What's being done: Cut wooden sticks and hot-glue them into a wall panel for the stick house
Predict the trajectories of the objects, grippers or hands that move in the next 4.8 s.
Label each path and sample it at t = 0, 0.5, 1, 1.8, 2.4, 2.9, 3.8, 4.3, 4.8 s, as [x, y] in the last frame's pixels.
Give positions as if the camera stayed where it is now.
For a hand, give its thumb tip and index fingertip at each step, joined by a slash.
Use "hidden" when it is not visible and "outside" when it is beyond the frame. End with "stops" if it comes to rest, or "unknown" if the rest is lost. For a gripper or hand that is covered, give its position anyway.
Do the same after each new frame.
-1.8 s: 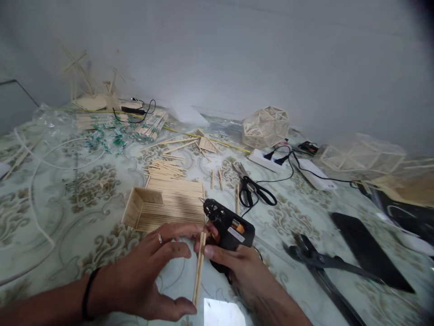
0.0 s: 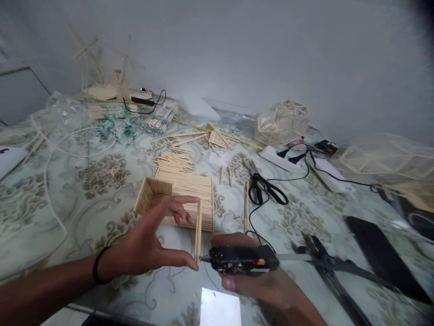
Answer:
black hot glue gun: [243, 259] [244, 255] [244, 251] [245, 245] [247, 243] [250, 240] [251, 235] [321, 206] [240, 203]
joined pair of wooden sticks: [199, 233] [199, 234] [200, 237] [202, 242] [203, 250] [204, 253] [204, 257] [201, 250] [199, 256]
left hand: [198, 274]/[185, 225] [197, 275]/[187, 226] [197, 281]/[188, 227] [197, 289]/[186, 235] [197, 281]/[187, 247] [199, 290]/[187, 251] [196, 291]/[186, 257] [199, 295]/[186, 255] [191, 300]/[186, 261]
right hand: [223, 285]/[216, 243] [220, 278]/[213, 243] [222, 273]/[213, 242] [222, 261]/[216, 235] [222, 254]/[215, 233] [222, 251]/[214, 231] [221, 241]/[213, 233] [279, 194]/[278, 206] [246, 213]/[248, 204]

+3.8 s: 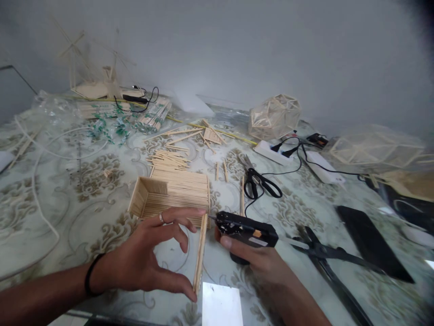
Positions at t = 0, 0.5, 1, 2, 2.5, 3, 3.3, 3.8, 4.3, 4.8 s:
black hot glue gun: [245, 231] [312, 199] [235, 199] [229, 194] stops
joined pair of wooden sticks: [201, 254] [197, 248] [196, 254] [195, 242] [193, 231] [194, 234] [195, 237] stops
short wooden stick: [217, 171] [217, 171] [217, 171] [219, 166] [208, 238] [203, 234] [201, 235] [199, 236] stops
left hand: [193, 289]/[182, 256] [197, 292]/[183, 254] [190, 298]/[183, 260] [188, 275]/[180, 248] [190, 258]/[177, 239] [186, 263]/[182, 240] [185, 263]/[185, 242] [184, 264]/[186, 245] [188, 270]/[189, 242] [186, 268]/[189, 242]
right hand: [217, 238]/[209, 230] [272, 189]/[272, 200] [242, 208]/[243, 199] [215, 177]/[217, 155] [209, 284]/[225, 203] [198, 271]/[218, 207] [196, 271]/[215, 206] [194, 271]/[212, 206] [192, 275]/[210, 207] [195, 278]/[213, 208]

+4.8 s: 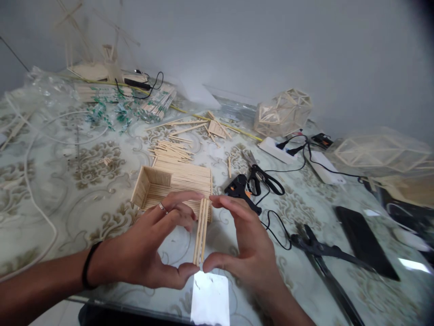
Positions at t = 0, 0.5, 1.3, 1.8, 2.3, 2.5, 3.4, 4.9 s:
joined pair of wooden sticks: [199, 232] [200, 233] [199, 232] [199, 230] [198, 230] [199, 232] [199, 230] [193, 216]
short wooden stick: [205, 232] [205, 232] [205, 230] [209, 231] [215, 231] [217, 231] [214, 235] [226, 223]
left hand: [189, 260]/[195, 235] [190, 259]/[195, 233] [192, 262]/[194, 233] [191, 261]/[193, 231] [189, 259]/[192, 230] [189, 259]/[193, 231] [192, 258]/[192, 232] [188, 248]/[192, 218]
right hand: [199, 270]/[221, 201] [197, 268]/[220, 202] [199, 259]/[221, 206] [202, 261]/[225, 207] [206, 263]/[230, 206] [207, 264]/[232, 205] [207, 267]/[221, 204] [222, 251]/[246, 203]

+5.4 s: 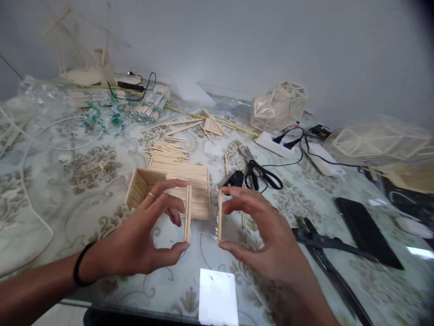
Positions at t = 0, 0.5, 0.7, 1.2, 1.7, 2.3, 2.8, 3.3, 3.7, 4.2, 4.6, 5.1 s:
short wooden stick: [220, 216] [220, 213] [222, 212] [219, 215] [224, 215] [231, 215] [235, 213] [238, 212] [241, 212] [236, 215] [238, 214] [241, 215]
left hand: [181, 236]/[181, 224] [178, 228]/[183, 217] [178, 227]/[181, 219] [181, 233]/[183, 221] [182, 238]/[181, 224] [181, 240]/[180, 218] [179, 239]/[178, 216] [176, 237]/[178, 211] [176, 237]/[177, 212] [180, 239]/[180, 212] [179, 239]/[181, 212] [181, 242]/[197, 218]
right hand: [217, 237]/[226, 194] [219, 232]/[224, 191] [222, 230]/[224, 190] [217, 236]/[222, 193] [222, 238]/[229, 192] [230, 239]/[241, 190] [233, 239]/[246, 190] [236, 236]/[249, 185] [239, 234]/[251, 186] [235, 238]/[246, 187] [236, 238]/[246, 187] [239, 238]/[246, 194]

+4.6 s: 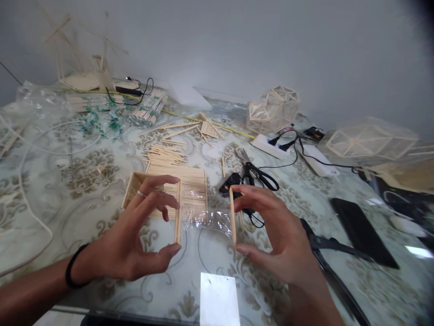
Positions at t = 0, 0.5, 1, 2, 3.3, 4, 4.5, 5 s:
joined pair of wooden sticks: [178, 213] [179, 212] [180, 213] [178, 214] [175, 212] [188, 234] [217, 246] [248, 246]
short wooden stick: [233, 216] [236, 217] [236, 217] [238, 218] [227, 214] [210, 242] [209, 252] [233, 276]
left hand: [176, 242]/[177, 215] [178, 245]/[192, 220] [178, 246]/[192, 220] [173, 244]/[181, 203] [173, 241]/[181, 196] [167, 250]/[209, 223] [194, 263]/[250, 238] [221, 267]/[282, 226]
right hand: [232, 240]/[241, 189] [234, 240]/[240, 196] [235, 241]/[240, 195] [237, 239]/[247, 190] [229, 234]/[233, 189] [209, 266]/[217, 214] [208, 269]/[226, 225] [238, 293]/[242, 273]

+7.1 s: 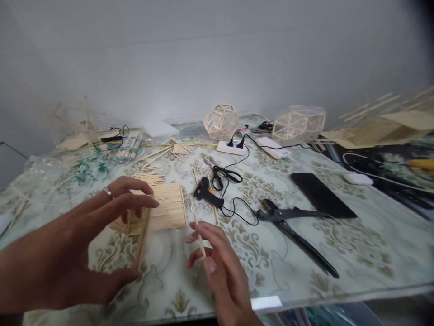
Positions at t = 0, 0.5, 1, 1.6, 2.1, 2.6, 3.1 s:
joined pair of wooden sticks: [144, 234] [147, 227] [150, 231] [155, 233] [159, 229] [159, 229] [165, 237]
short wooden stick: [198, 228] [195, 227] [190, 232] [190, 220] [195, 210] [197, 208] [199, 206]
left hand: [132, 255]/[148, 206] [143, 249]/[150, 209] [145, 255]/[151, 217] [152, 258]/[156, 220] [157, 250]/[160, 221] [157, 247]/[168, 231] [159, 256]/[172, 241]
right hand: [209, 258]/[197, 231] [202, 248]/[197, 226] [188, 249]/[185, 224] [180, 220]/[189, 229] [187, 205]/[193, 217] [187, 202]/[197, 215] [189, 201]/[197, 214]

